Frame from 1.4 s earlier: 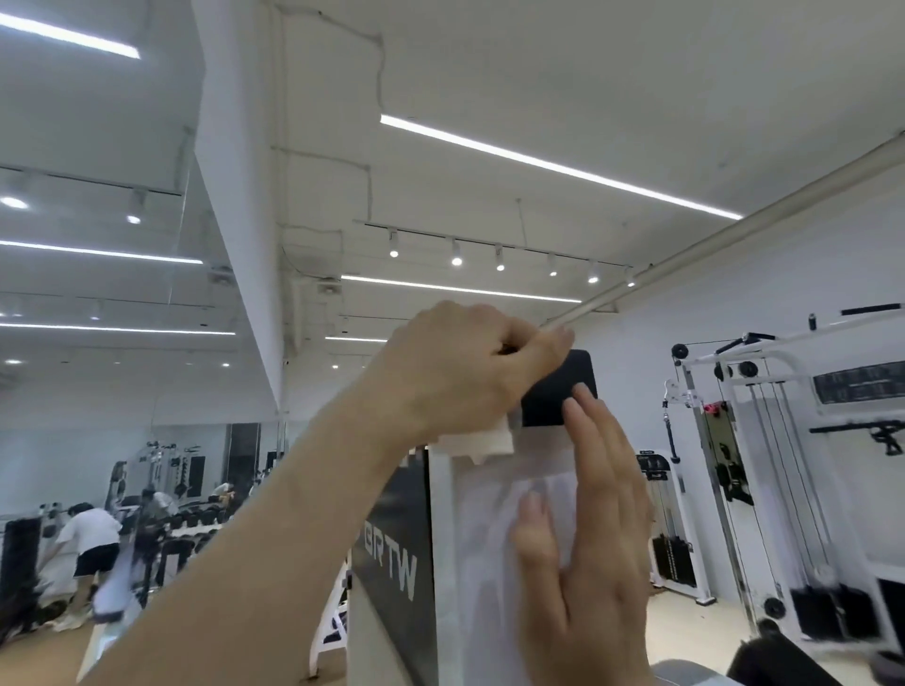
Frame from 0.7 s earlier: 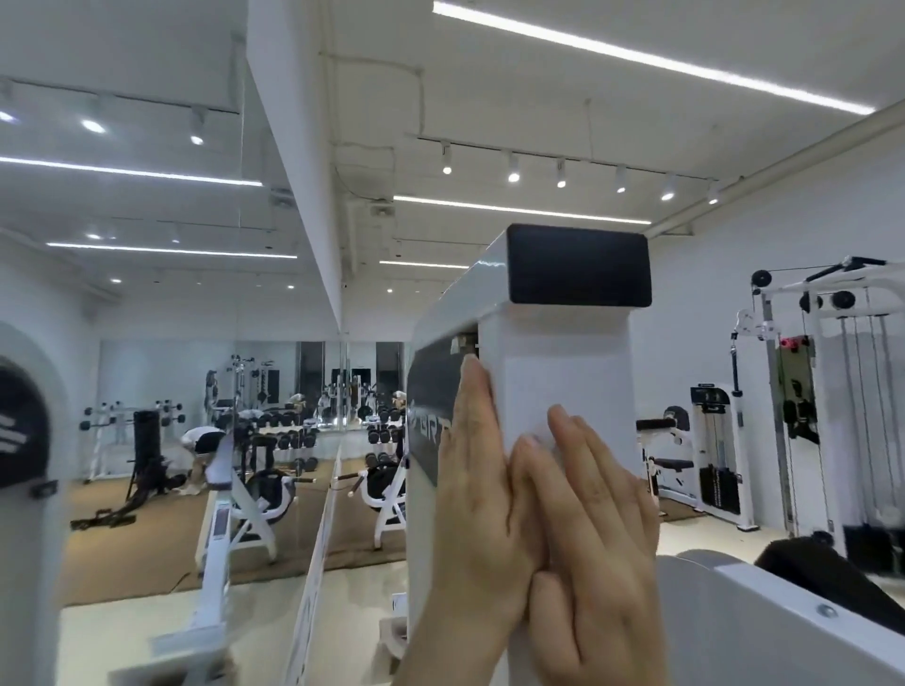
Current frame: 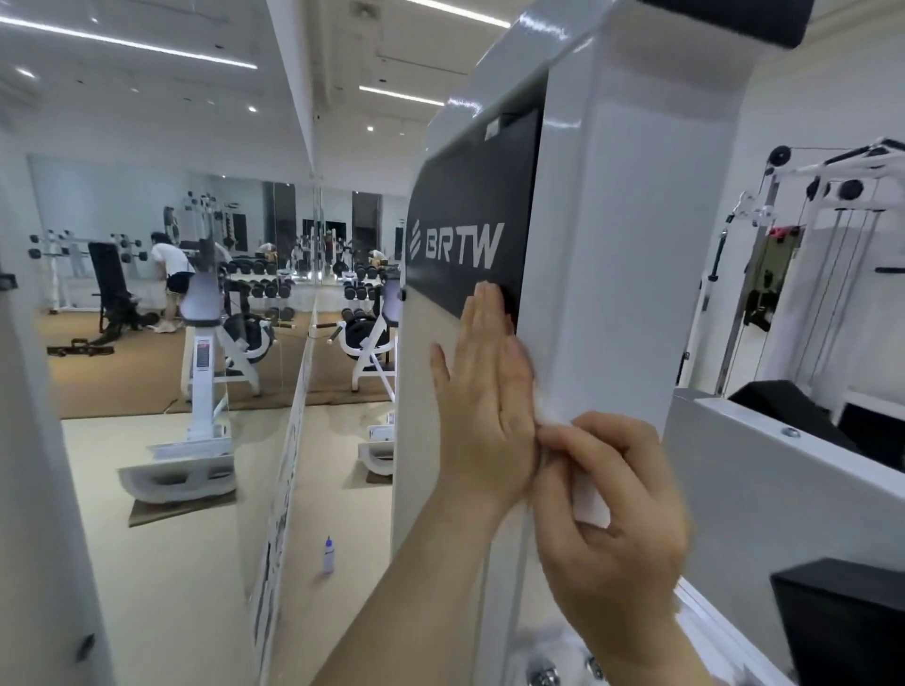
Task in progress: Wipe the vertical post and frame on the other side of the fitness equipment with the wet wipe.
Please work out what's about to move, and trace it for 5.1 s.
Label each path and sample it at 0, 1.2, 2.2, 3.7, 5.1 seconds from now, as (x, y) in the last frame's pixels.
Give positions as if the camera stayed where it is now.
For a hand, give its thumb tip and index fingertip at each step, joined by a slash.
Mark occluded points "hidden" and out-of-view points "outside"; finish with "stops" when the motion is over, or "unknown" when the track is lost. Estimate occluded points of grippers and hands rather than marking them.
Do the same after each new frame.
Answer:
white wet wipe: (583, 495) (525, 619) hidden hidden hidden
left hand: (513, 332)/(497, 275) (497, 570)/(466, 505) (561, 676)/(476, 572) outside outside
right hand: (573, 438)/(551, 424) (544, 609)/(542, 605) outside outside outside

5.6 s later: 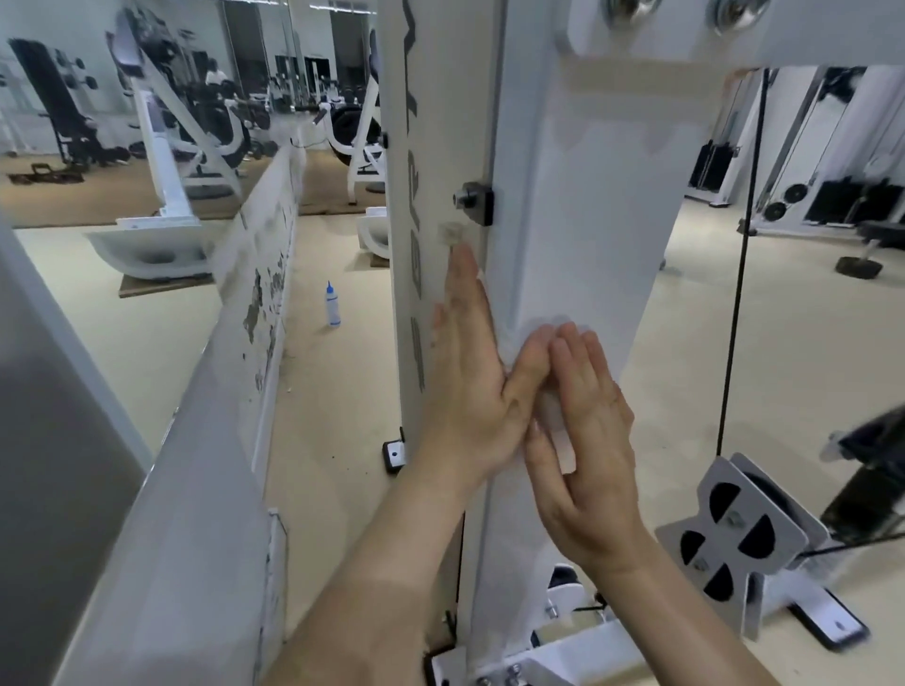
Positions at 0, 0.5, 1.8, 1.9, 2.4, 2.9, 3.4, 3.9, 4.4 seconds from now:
white wet wipe: (554, 431) (453, 385) (547, 489) (553, 498) (564, 388) (705, 289) (499, 263) (448, 363) (475, 340)
left hand: (540, 323)/(457, 252) (538, 432)/(467, 374) (540, 570)/(519, 527) (542, 535)/(531, 499) (519, 350)/(507, 404) (539, 297)/(507, 320) (407, 367)/(420, 360) (410, 453)/(428, 437) (455, 380)/(468, 335)
right hand: (540, 411)/(557, 334) (523, 454)/(542, 417) (592, 456)/(603, 470) (575, 446)/(592, 474) (593, 351)/(607, 382) (570, 252)/(652, 219) (469, 350)/(472, 262) (465, 447)/(448, 414) (475, 413)/(470, 404)

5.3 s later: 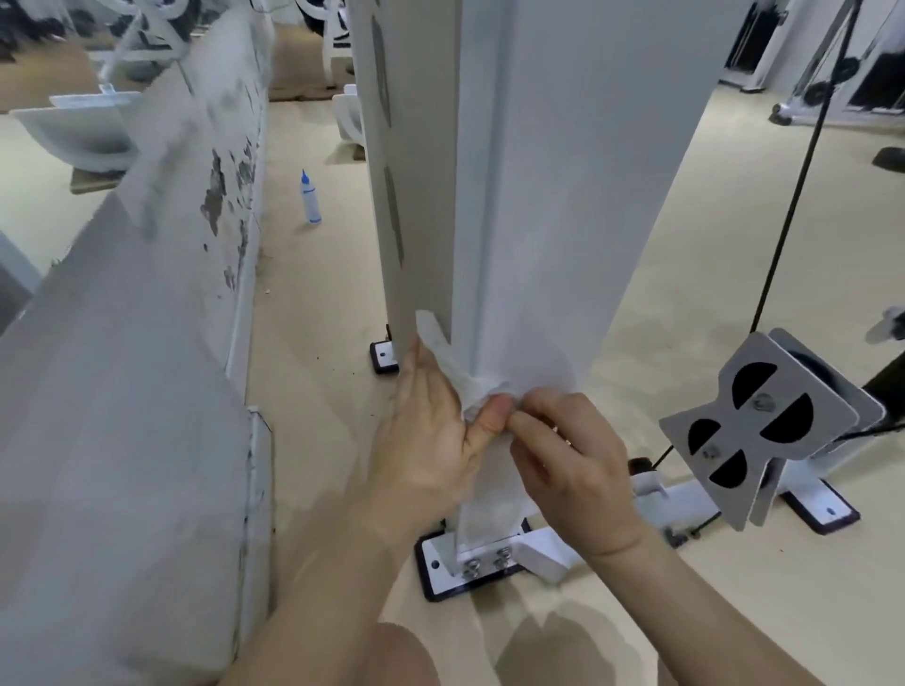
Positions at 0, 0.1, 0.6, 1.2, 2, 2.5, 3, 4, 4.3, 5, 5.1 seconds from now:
white wet wipe: (460, 372) (453, 405) (444, 513) (455, 397) (494, 434) (531, 262) (617, 285) outside outside outside outside
left hand: (502, 385)/(452, 331) (498, 423)/(448, 370) (483, 525)/(426, 475) (492, 429)/(445, 362) (488, 385)/(467, 435) (517, 342)/(486, 329) (583, 292)/(633, 251) (501, 199)/(556, 173) (543, 44)/outside outside outside
right hand: (534, 402)/(512, 407) (528, 443)/(505, 437) (488, 549)/(473, 553) (496, 460)/(499, 455) (546, 390)/(588, 363) (626, 117)/(666, 67) (678, 153)/(600, 124) outside outside unknown

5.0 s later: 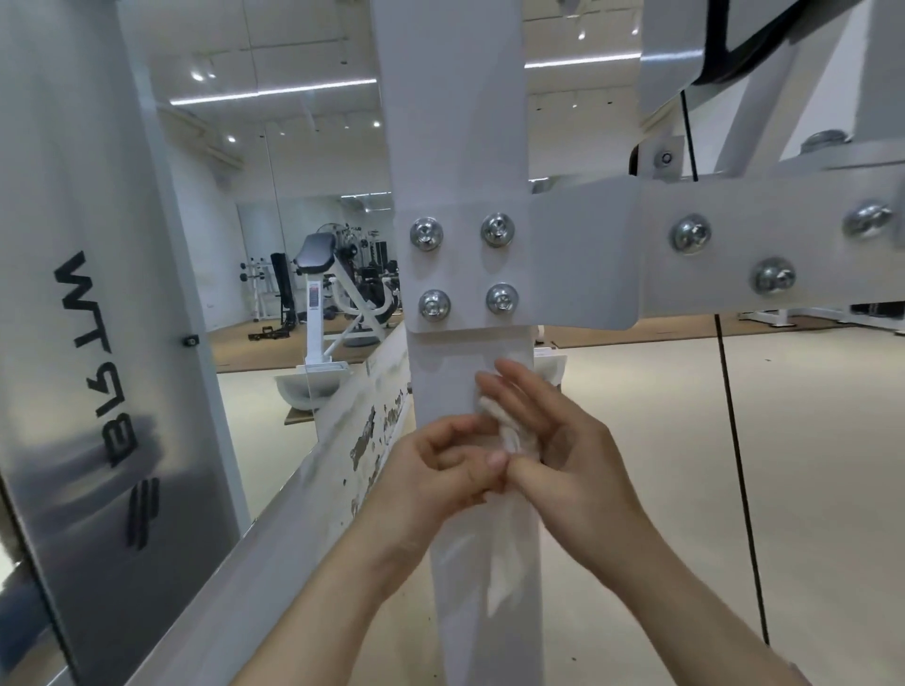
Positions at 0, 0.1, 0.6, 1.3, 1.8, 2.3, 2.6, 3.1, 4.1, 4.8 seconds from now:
white wet wipe: (512, 436) (510, 469) (518, 308) (647, 202) (705, 164) (747, 211) (773, 239) (817, 288) outside outside
left hand: (513, 463)/(508, 432) (531, 465)/(507, 424) (499, 259)/(506, 256) (671, 287)/(652, 187) (751, 278)/(781, 176) (750, 280)/(736, 278) (836, 309)/(888, 279) (789, 248)/(800, 220) (881, 239)/(881, 261) (868, 250)/outside
right hand: (501, 457)/(494, 363) (515, 451)/(500, 356) (584, 253)/(561, 270) (686, 337)/(700, 234) (822, 344)/(828, 234) (772, 328)/(763, 307) (863, 309)/(855, 279) (868, 240)/(855, 212) outside outside

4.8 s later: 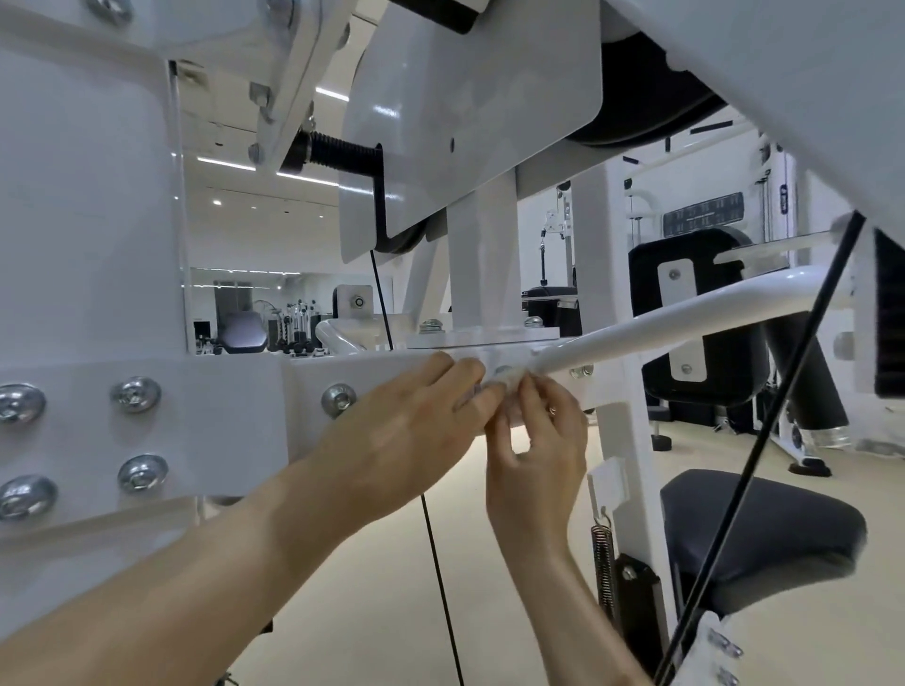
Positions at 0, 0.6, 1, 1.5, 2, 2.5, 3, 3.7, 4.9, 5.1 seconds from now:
white wet wipe: (502, 385) (505, 408) (459, 402) (317, 423) (238, 637) (225, 602) outside outside hidden hidden
left hand: (455, 408)/(493, 378) (442, 402)/(475, 398) (300, 438)/(308, 387) (201, 511)/(256, 433) (211, 662)/(221, 638) outside/(186, 626) outside outside outside outside
right hand: (509, 398)/(518, 371) (501, 417)/(491, 420) (460, 416)/(454, 443) (310, 433)/(304, 456) (244, 629)/(224, 627) (177, 658)/(184, 595) outside outside outside outside

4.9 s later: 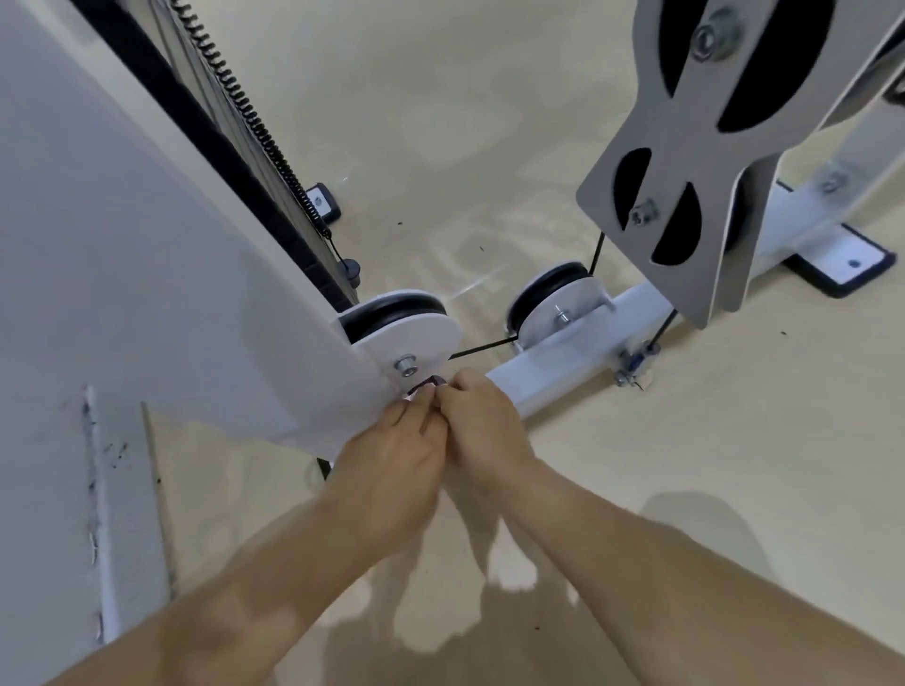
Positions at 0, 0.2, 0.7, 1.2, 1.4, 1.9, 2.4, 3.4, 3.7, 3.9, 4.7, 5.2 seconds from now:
white wet wipe: hidden hidden (595, 331) (541, 362) (535, 371) (627, 204) (731, 103) outside outside outside (675, 121) (633, 100)
grey double pulley block: (707, 120) (707, 120) (707, 120) (707, 120) (707, 120) (707, 120) (753, 72) (763, 61) (726, 32) (733, 74) (762, 69) (739, 82)
left hand: (422, 466)/(430, 431) (475, 464)/(501, 386) (517, 415)/(531, 348) (538, 394)/(545, 360) (530, 364)/(533, 361) (622, 215)/(589, 211) (734, 107)/(751, 94) outside outside outside (667, 126)/(669, 106) (624, 95)/(635, 76)
right hand: (441, 392)/(444, 404) (592, 361)/(575, 347) (607, 363)/(596, 326) (542, 393)/(529, 379) (532, 388)/(519, 383) (686, 192)/(668, 206) (796, 103)/(831, 84) outside outside outside outside/(897, 1) (891, 73)/outside

